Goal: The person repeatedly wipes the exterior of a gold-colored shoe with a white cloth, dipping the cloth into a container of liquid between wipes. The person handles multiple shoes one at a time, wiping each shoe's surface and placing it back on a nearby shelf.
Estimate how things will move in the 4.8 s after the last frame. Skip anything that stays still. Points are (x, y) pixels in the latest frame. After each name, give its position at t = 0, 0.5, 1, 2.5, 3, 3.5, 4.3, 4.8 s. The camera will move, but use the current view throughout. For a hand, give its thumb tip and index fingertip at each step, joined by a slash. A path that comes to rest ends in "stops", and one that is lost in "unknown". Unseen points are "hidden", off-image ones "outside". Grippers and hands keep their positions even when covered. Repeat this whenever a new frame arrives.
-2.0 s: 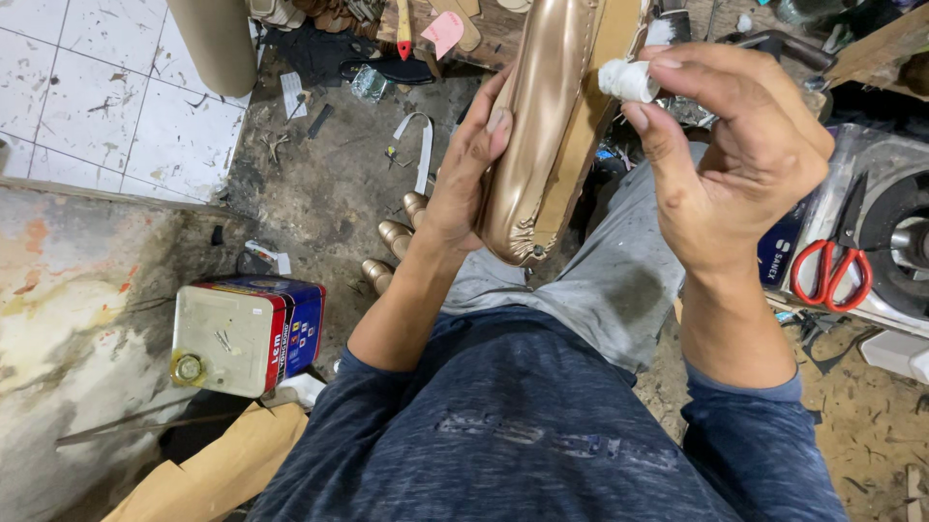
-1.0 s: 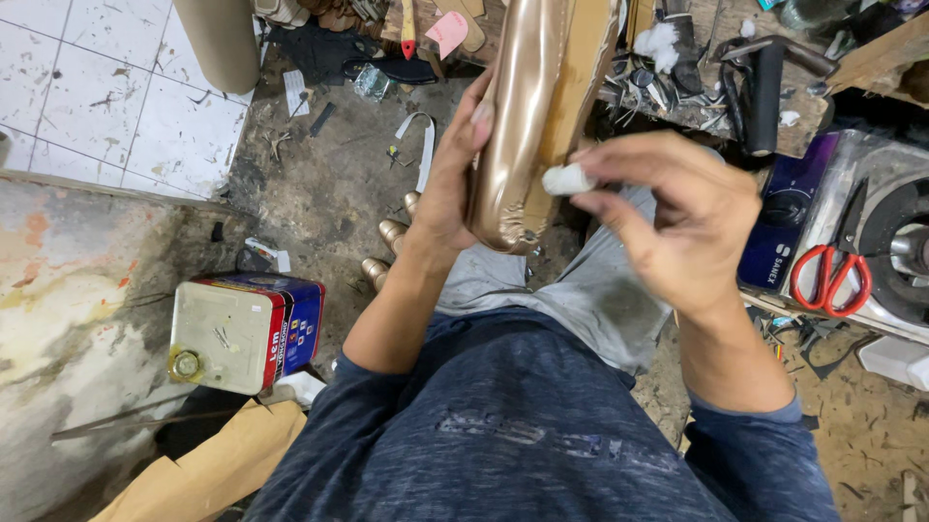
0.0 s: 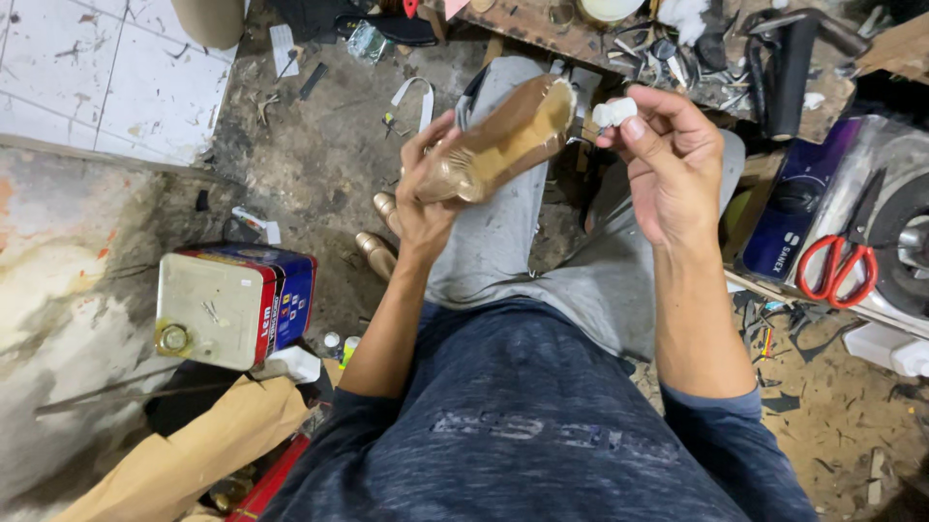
white cloth wad: (614, 112) (674, 138) (676, 151) (661, 164) (651, 156) (642, 139) (650, 91) (610, 127)
gold shoe: (498, 142) (602, 92) (616, 98) (594, 145) (589, 154) (587, 164) (578, 170) (564, 178)
left hand: (489, 188)/(460, 126) (577, 152)/(584, 110) (598, 154)/(611, 106) (577, 186)/(599, 93) (587, 202)/(581, 99) (581, 198)/(580, 117) (561, 132)/(568, 76) (543, 104)/(563, 79)
right hand: (632, 123)/(636, 91) (680, 154)/(707, 126) (686, 153)/(708, 128) (701, 159)/(695, 145) (693, 151)/(686, 140) (672, 148)/(666, 136) (667, 91)/(671, 81) (651, 118)/(637, 107)

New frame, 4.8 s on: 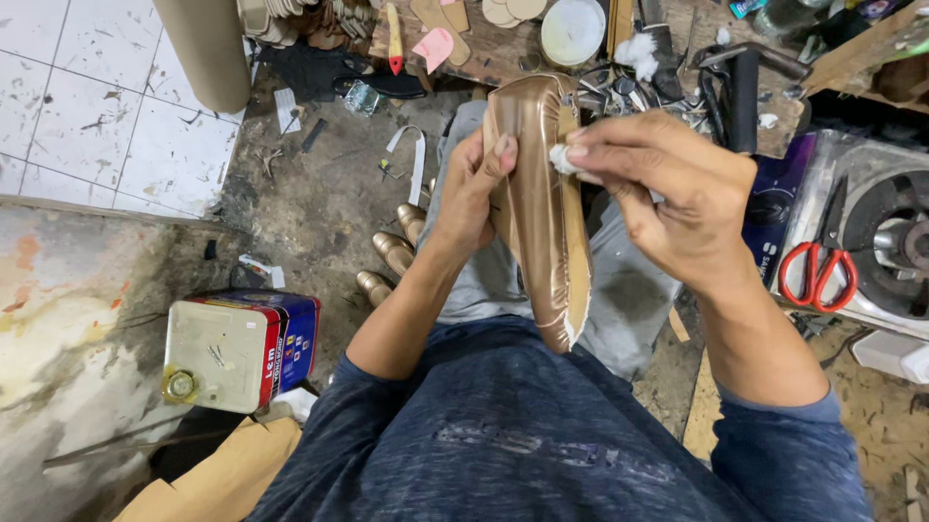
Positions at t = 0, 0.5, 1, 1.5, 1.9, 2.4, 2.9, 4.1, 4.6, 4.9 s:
white cloth wad: (565, 158) (636, 117) (593, 107) (524, 207) (520, 211) (505, 244) (546, 177) (640, 35) (598, 38) (596, 40)
gold shoe: (540, 207) (542, 188) (549, 166) (545, 157) (544, 159) (549, 155) (550, 162) (476, 204) (458, 183) (449, 177)
left hand: (513, 143)/(532, 121) (492, 122)/(533, 103) (520, 130)/(529, 80) (520, 111)/(521, 71) (517, 106)/(523, 82) (522, 109)/(531, 92) (527, 112)/(533, 89) (445, 171)/(472, 148) (454, 235)/(428, 146) (480, 224)/(409, 143)
right hand: (601, 149)/(583, 140) (640, 127)/(648, 105) (594, 132)/(603, 113) (556, 204)/(555, 195) (546, 217)/(538, 203) (542, 246)/(528, 238) (551, 188)/(552, 172) (641, 34)/(651, 12) (598, 49)/(599, 29) (596, 50)/(595, 35)

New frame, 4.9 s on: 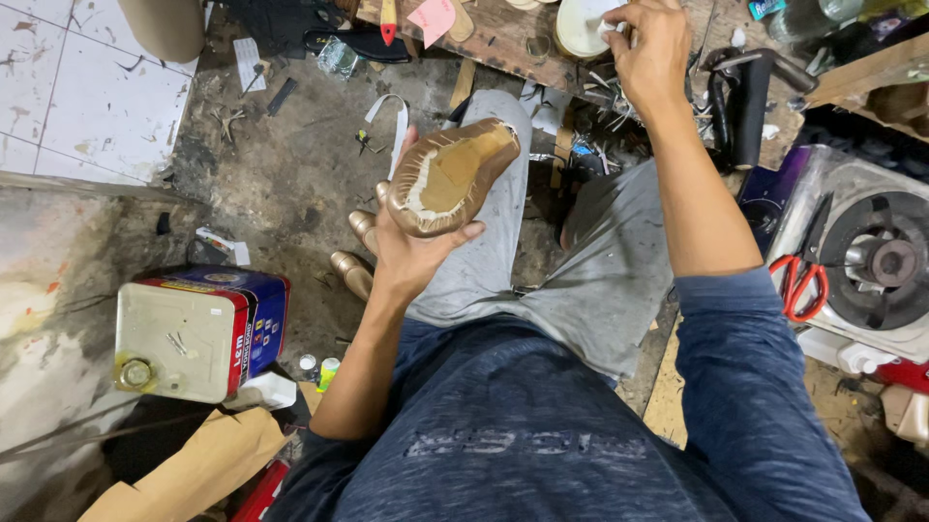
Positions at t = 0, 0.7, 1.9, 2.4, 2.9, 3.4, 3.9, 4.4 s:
white cloth wad: (608, 26) (618, 150) (633, 235) (641, 215) (642, 215) (627, 220) (605, 228) (585, 208)
gold shoe: (451, 177) (542, 173) (597, 213) (598, 220) (597, 231) (582, 239) (566, 234) (544, 219)
left hand: (483, 230)/(408, 135) (556, 232)/(509, 142) (601, 273)/(606, 179) (607, 277)/(604, 161) (603, 279)/(598, 156) (586, 257)/(586, 148) (548, 199)/(561, 140) (516, 165)/(560, 142)
right hand: (607, 38)/(608, 21) (639, 159)/(659, 128) (652, 225)/(662, 221) (672, 229)/(670, 218) (671, 226)/(671, 223) (660, 223)/(656, 227) (635, 248)/(620, 242) (618, 194)/(612, 189)

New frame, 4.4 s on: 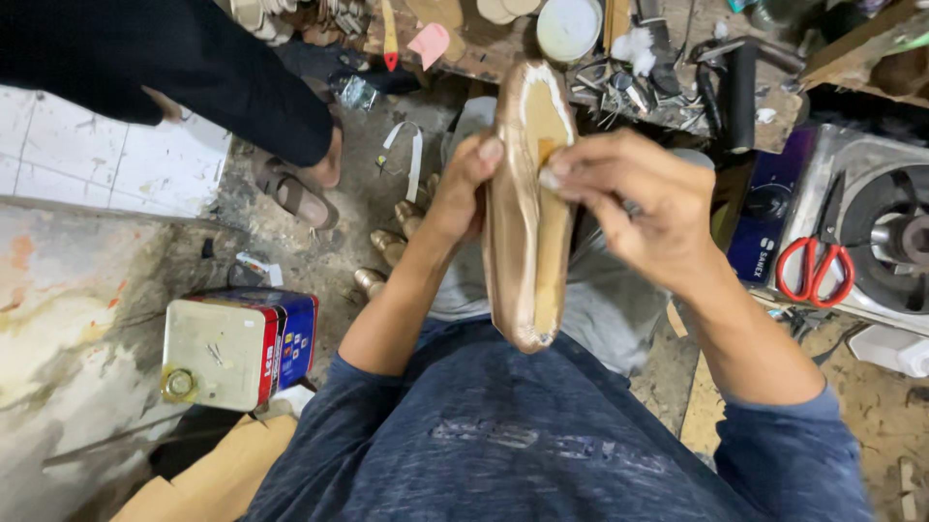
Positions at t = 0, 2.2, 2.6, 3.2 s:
white cloth wad: (552, 178) (623, 164) (624, 162) (628, 75)
gold shoe: hidden hidden outside (511, 152)
right hand: (581, 164)/(572, 158) (614, 155)/(621, 142) (620, 151)/(624, 129) (633, 80)/(642, 56)

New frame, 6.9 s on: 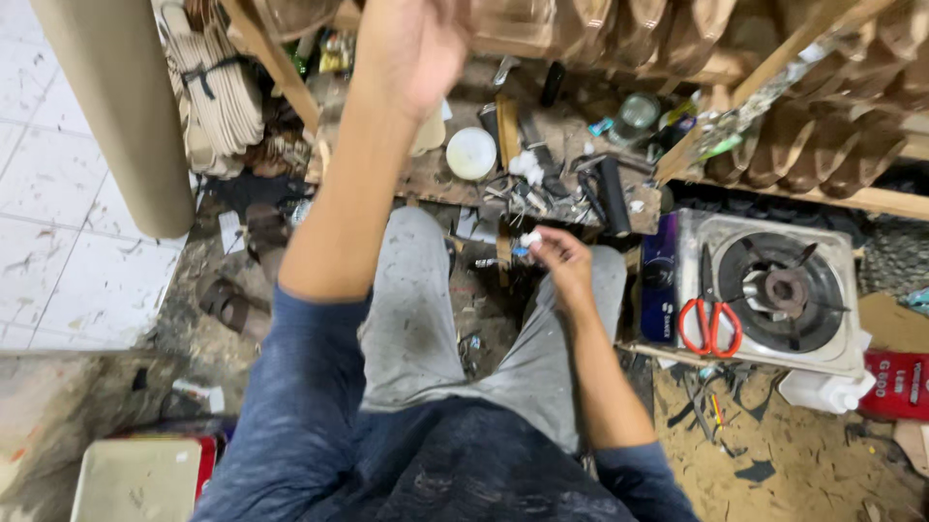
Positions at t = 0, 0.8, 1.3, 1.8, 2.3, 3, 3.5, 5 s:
white cloth wad: (531, 241) (479, 163) (486, 142) (467, 220) (462, 264) (445, 307) (510, 281) (455, 293)
gold shoe: hidden (382, 269) (393, 255) (453, 248) (454, 247) (451, 242) (481, 230) (442, 234)
right hand: (530, 235)/(533, 217) (479, 171)/(476, 158) (484, 149)/(488, 129) (471, 227)/(479, 211) (471, 270)/(472, 260) (465, 325)/(455, 314) (516, 291)/(532, 274) (469, 306)/(471, 290)

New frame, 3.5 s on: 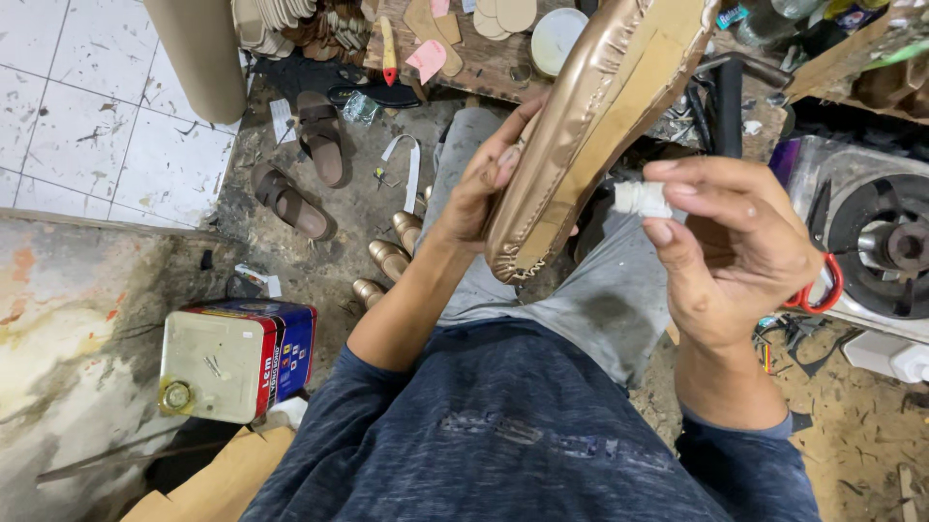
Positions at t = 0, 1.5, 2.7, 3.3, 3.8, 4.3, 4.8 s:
white cloth wad: (640, 199) (559, 207) (790, 60) (626, 131) (621, 149) (608, 160) (597, 153)
gold shoe: (595, 130) (535, 134) (601, 158) (558, 179) (561, 190) (559, 193) (559, 207)
left hand: (503, 171)/(553, 97) (507, 117)/(503, 80) (569, 229)/(545, 100) (538, 219)/(533, 146) (554, 227)/(543, 152) (553, 222)/(542, 161) (541, 200)/(542, 151)
right hand: (645, 212)/(675, 192) (572, 223)/(582, 205) (797, 93)/(803, 61) (627, 152)/(652, 129) (635, 158)/(654, 139) (621, 167)/(635, 151) (608, 162)/(619, 145)

